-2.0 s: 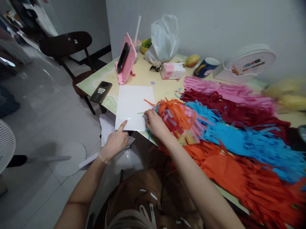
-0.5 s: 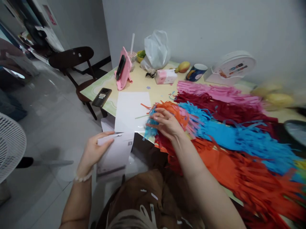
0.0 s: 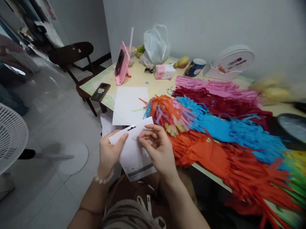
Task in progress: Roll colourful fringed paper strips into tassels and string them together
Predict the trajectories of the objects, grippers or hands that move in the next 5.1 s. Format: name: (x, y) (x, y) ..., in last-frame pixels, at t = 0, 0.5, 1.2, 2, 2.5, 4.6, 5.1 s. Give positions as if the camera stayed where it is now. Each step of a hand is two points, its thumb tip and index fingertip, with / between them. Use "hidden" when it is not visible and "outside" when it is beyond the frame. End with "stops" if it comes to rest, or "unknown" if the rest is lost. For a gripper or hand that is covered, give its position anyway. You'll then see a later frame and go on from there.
multicoloured fringed paper bundle: (167, 114) (167, 114) (167, 117) (160, 134) (154, 136) hidden hidden
printed tassel packaging bag: (135, 151) (134, 153) (122, 107) (123, 106) (129, 107) (150, 176) (159, 179)
left hand: (127, 134)/(127, 134) (115, 131)/(112, 132) (131, 120)/(128, 112) (129, 117)/(128, 117) (133, 121)/(134, 118) (135, 145)/(136, 139) (138, 156)/(141, 141)
right hand: (140, 138)/(145, 129) (147, 148)/(152, 132) (150, 108)/(151, 100) (154, 134)/(142, 124) (148, 130)/(138, 121) unknown

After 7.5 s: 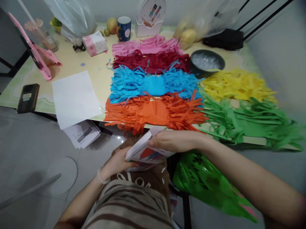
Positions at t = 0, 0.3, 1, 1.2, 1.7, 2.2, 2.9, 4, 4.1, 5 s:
printed tassel packaging bag: (146, 146) (147, 149) (141, 137) (138, 137) (144, 145) (142, 151) (143, 151) (142, 156) stops

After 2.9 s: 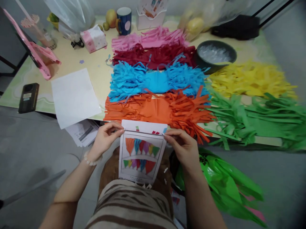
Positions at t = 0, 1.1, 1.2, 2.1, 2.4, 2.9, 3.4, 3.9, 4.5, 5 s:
printed tassel packaging bag: (142, 151) (141, 157) (141, 157) (141, 158) (141, 158) (141, 160) (142, 160) (110, 148) (89, 145) (88, 145)
left hand: (125, 131)/(123, 131) (126, 134)/(128, 133) (127, 133)/(127, 134) (131, 134)/(136, 135) (130, 135)/(135, 135) (127, 137)/(136, 137) (131, 145)/(137, 142) (106, 143)/(112, 137) (93, 133)/(96, 133) (93, 130)/(96, 132)
right hand: (164, 136)/(165, 136) (163, 137)/(159, 136) (164, 137)/(160, 138) (160, 137)/(153, 135) (160, 137)/(154, 135) (160, 142)/(152, 140) (162, 153)/(155, 144) (125, 140)/(115, 138) (99, 114)/(94, 112) (99, 113)/(94, 114)

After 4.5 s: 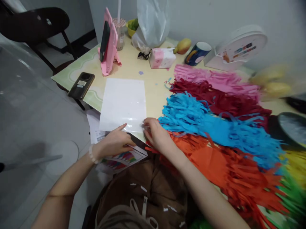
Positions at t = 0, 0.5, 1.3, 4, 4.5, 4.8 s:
printed tassel packaging bag: (124, 159) (123, 158) (152, 176) hidden hidden hidden
smartphone in dark green case: (104, 41) (104, 41) (104, 41) (97, 35) (120, 86) (144, 140)
left hand: (133, 148)/(134, 149) (134, 145)/(135, 147) (152, 162)/(157, 157) (101, 40)/(95, 32) unknown
right hand: (146, 130)/(143, 126) (146, 128)/(140, 126) (203, 169)/(219, 159) unknown

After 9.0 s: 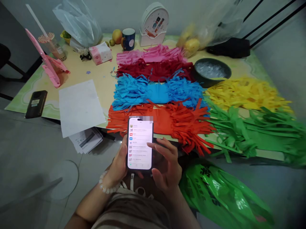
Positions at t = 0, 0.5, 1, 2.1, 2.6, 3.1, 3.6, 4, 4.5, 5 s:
right hand: (151, 167)/(155, 146) (155, 173)/(155, 153) (154, 172)/(155, 152) unknown

